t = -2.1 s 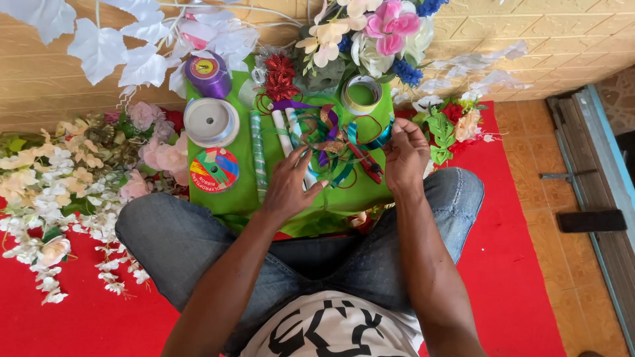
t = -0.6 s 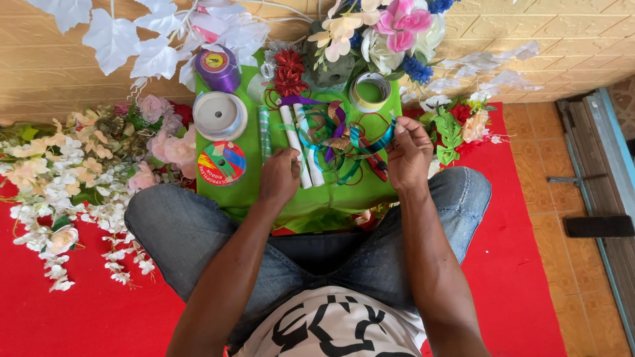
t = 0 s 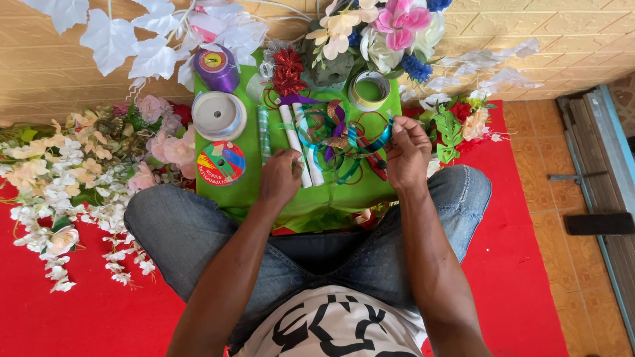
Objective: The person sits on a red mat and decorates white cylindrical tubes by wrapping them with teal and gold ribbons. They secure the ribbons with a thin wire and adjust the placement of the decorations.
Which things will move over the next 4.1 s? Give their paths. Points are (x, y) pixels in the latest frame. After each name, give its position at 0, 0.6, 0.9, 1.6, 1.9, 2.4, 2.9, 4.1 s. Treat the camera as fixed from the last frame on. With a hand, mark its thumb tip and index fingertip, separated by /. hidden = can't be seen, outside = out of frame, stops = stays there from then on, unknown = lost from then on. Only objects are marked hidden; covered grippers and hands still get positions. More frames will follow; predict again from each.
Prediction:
white tube: (295, 145) (295, 145) (295, 145) (295, 145) (295, 145) (305, 143) (298, 131) (304, 188)
shiny teal ribbon: (375, 145) (375, 145) (375, 145) (376, 143) (377, 143) (375, 141) (374, 141) (349, 150)
left hand: (300, 164)/(300, 157) (298, 165)/(301, 160) (305, 171)/(304, 162) (279, 142)/(279, 131) (276, 108)/(279, 105) (290, 115)/(278, 109) (285, 104)/(275, 102) (305, 146)/(314, 148)
right hand: (397, 125)/(396, 119) (396, 125)/(395, 119) (396, 126)/(396, 120) (394, 126)/(394, 120) (394, 127)/(393, 120) (391, 128)/(390, 123) (390, 130)/(389, 123) (355, 150)/(354, 143)

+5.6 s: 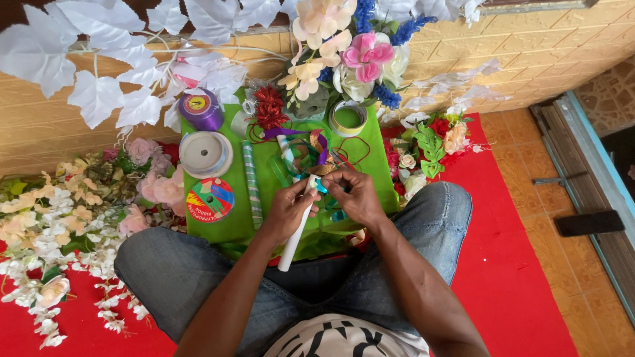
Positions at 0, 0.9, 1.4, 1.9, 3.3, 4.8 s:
left hand: (315, 192)/(316, 178) (314, 189)/(315, 183) (313, 189)/(315, 184) (314, 188)/(317, 184) (307, 184)/(317, 186) (306, 181)/(314, 193)

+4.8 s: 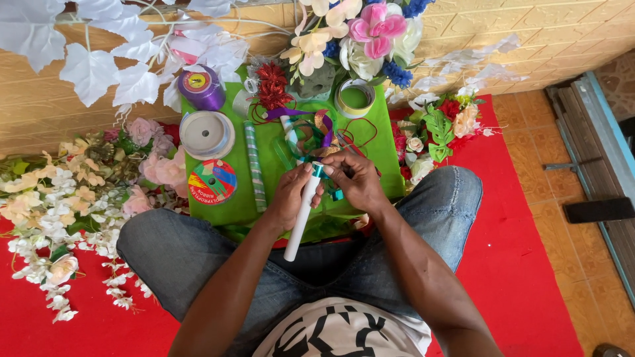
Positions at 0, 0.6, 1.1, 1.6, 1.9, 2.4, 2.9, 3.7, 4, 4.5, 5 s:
left hand: (311, 165)/(319, 176) (310, 168)/(321, 177) (312, 170)/(325, 179) (325, 183)/(312, 165) (321, 178)/(319, 161) (314, 174)/(323, 167) (317, 169)/(322, 172) (312, 169)/(319, 174) (310, 170)/(319, 177) (304, 165)/(316, 173) (295, 161)/(311, 165)

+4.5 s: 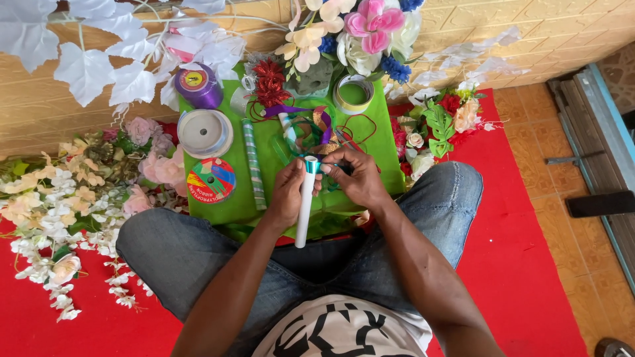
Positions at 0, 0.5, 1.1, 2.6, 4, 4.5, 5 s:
left hand: (301, 162)/(314, 170) (293, 158)/(309, 161) (301, 163)/(309, 162) (304, 164)/(309, 166) (309, 167)/(315, 162) (316, 168)/(317, 160) (305, 163)/(314, 159)

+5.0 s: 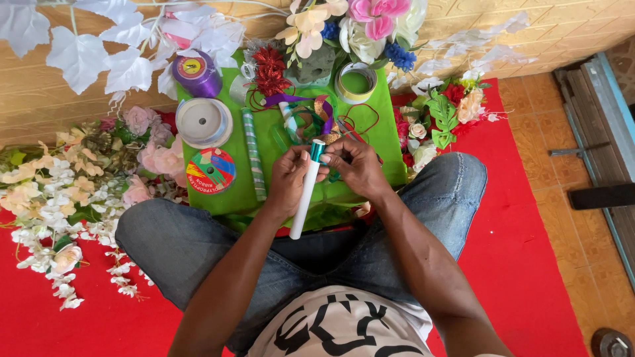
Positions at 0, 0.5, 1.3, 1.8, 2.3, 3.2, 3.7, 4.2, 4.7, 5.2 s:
white tube: (307, 190) (306, 190) (305, 200) (304, 195) (307, 193) (296, 177) stops
shiny teal ribbon: (317, 153) (318, 153) (330, 167) (328, 166) (326, 162) (288, 142) (288, 143) (287, 145) (285, 144) (278, 142)
left hand: (306, 152)/(315, 149) (312, 155)/(317, 157) (324, 165)/(327, 165) (325, 167)/(331, 164) (319, 163)/(327, 159) (276, 142)/(290, 134) (278, 143)/(295, 140) (277, 145)/(297, 145) (277, 146)/(294, 137) (267, 141)/(288, 134)
right hand: (322, 157)/(325, 156) (322, 159)/(324, 156) (329, 155)/(329, 154) (329, 154)/(332, 157) (328, 147)/(327, 139) (299, 204)/(304, 202) (299, 203)/(306, 195) (300, 206)/(309, 194) (300, 206)/(312, 192) (294, 197)/(300, 195)

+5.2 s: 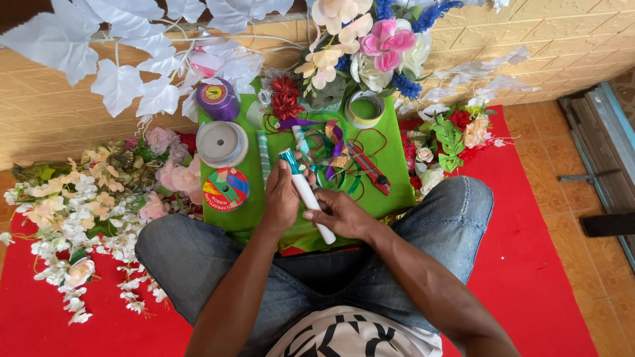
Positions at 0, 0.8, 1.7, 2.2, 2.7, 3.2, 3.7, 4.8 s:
white tube: (308, 196) (310, 196) (313, 188) (310, 188) (307, 185) (306, 189) (308, 184) (321, 201)
shiny teal ribbon: (292, 163) (288, 162) (294, 163) (290, 161) (285, 161) (281, 164) (287, 160) (316, 173)
left hand: (281, 161)/(301, 155) (279, 161)/(299, 158) (292, 169)/(311, 166) (289, 169)/(307, 165) (290, 166)/(304, 163) (289, 166)/(301, 165) (262, 168)/(307, 153) (312, 181)/(315, 174)
right hand: (305, 215)/(311, 213) (312, 208)/(311, 205) (315, 205)/(315, 195) (312, 203)/(312, 191) (311, 201)/(315, 190) (309, 202)/(312, 188) (310, 202)/(314, 188) (321, 187)/(324, 182)

